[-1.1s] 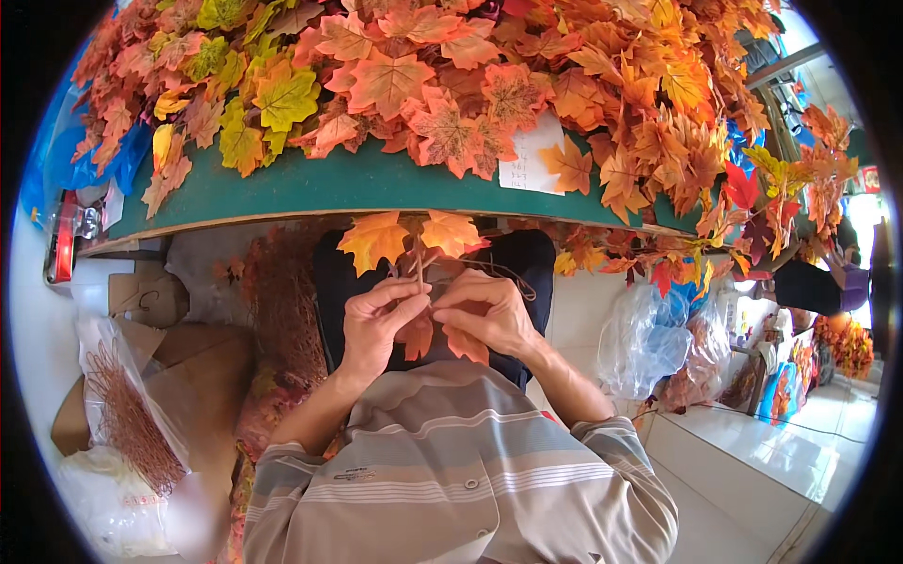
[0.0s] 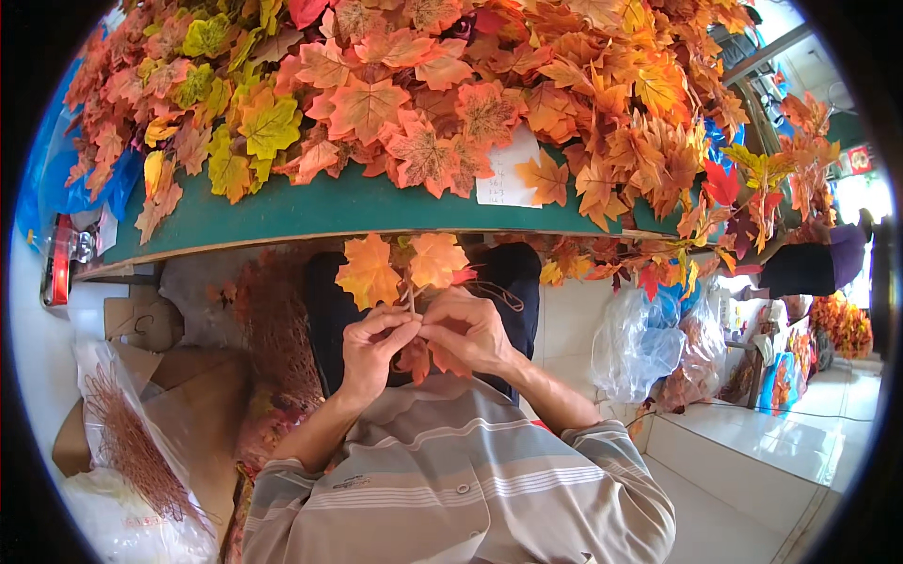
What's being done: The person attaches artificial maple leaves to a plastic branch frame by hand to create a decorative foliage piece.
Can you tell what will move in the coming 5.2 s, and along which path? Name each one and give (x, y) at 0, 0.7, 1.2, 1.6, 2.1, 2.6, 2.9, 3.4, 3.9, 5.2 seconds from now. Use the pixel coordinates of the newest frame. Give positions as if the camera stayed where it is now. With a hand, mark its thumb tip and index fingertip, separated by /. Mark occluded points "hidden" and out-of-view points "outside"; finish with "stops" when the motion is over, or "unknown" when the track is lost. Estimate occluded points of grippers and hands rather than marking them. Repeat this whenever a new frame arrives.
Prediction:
yellow-orange artificial maple leaf: (659, 85) (659, 85) (659, 85) (659, 85) (648, 81) (641, 77) (643, 77) (647, 106) (422, 354) (450, 338)
left hand: (408, 322)/(413, 315) (412, 324)/(414, 320) (404, 324)/(411, 324) (402, 316)/(410, 317) (406, 313)/(411, 315) (402, 310)/(406, 311) (401, 312)/(406, 312) (392, 301)/(400, 300) (401, 299)/(410, 293) (407, 306)/(419, 311)
right hand: (423, 328)/(427, 322) (428, 301)/(433, 295) (418, 303)/(417, 299) (427, 303)/(426, 288) (644, 81)/(646, 75) (644, 77)/(647, 75) (650, 70)/(652, 71) (695, 104)/(687, 100) (410, 322)/(414, 318) (447, 317)/(450, 304)

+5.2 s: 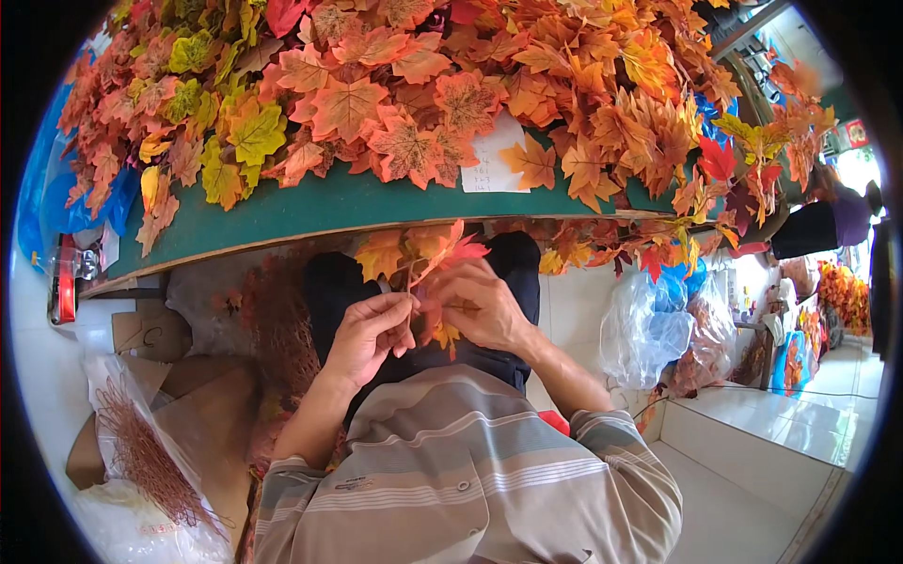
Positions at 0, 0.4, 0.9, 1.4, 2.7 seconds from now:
yellow-orange artificial maple leaf: (446, 333) (441, 372) (438, 349) stops
right hand: (442, 311)/(445, 299) (436, 332)/(444, 323) (432, 322)/(435, 313) stops

